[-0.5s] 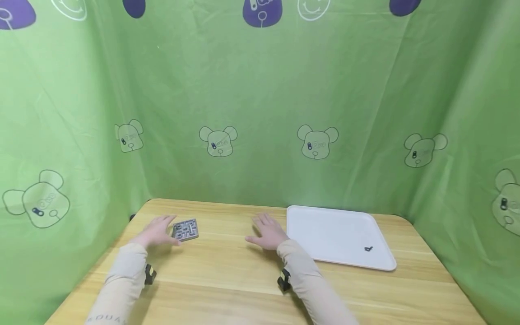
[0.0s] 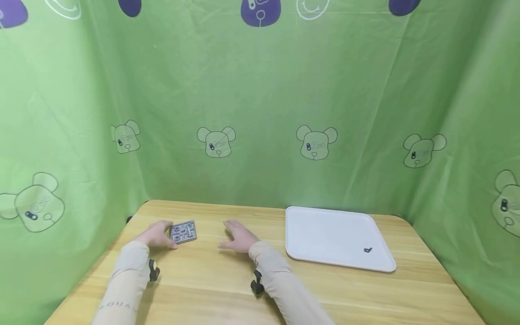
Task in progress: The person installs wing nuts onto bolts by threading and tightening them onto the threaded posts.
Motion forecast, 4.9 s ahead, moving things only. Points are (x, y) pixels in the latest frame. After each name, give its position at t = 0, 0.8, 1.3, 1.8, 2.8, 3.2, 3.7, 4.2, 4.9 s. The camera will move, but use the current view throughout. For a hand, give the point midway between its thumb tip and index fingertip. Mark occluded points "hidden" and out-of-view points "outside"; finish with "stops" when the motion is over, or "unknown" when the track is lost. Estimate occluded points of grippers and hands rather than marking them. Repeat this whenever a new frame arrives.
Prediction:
grey square bolt plate: (183, 232) (198, 239) (211, 243) (225, 249) (253, 271) (256, 275) stops
left hand: (190, 233) (205, 239) (217, 245) (231, 249) (258, 271) stops
right hand: (235, 232) (231, 237) (236, 242) (250, 248) (277, 271) (281, 274) (312, 237) (365, 222) (390, 243)

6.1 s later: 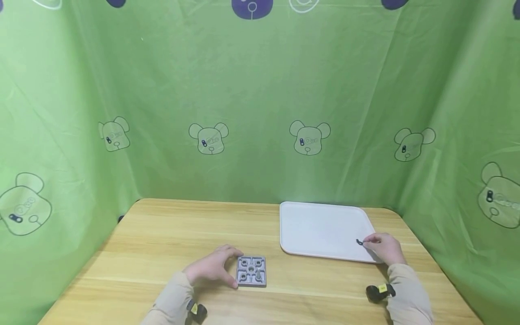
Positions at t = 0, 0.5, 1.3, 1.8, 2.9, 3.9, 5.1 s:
small black wing nut: (360, 242) (356, 231) (324, 219) (300, 227) (262, 260) (259, 266) (259, 266)
right hand: (376, 241) (371, 230) (341, 217) (316, 225) (278, 257) (275, 262) (275, 260)

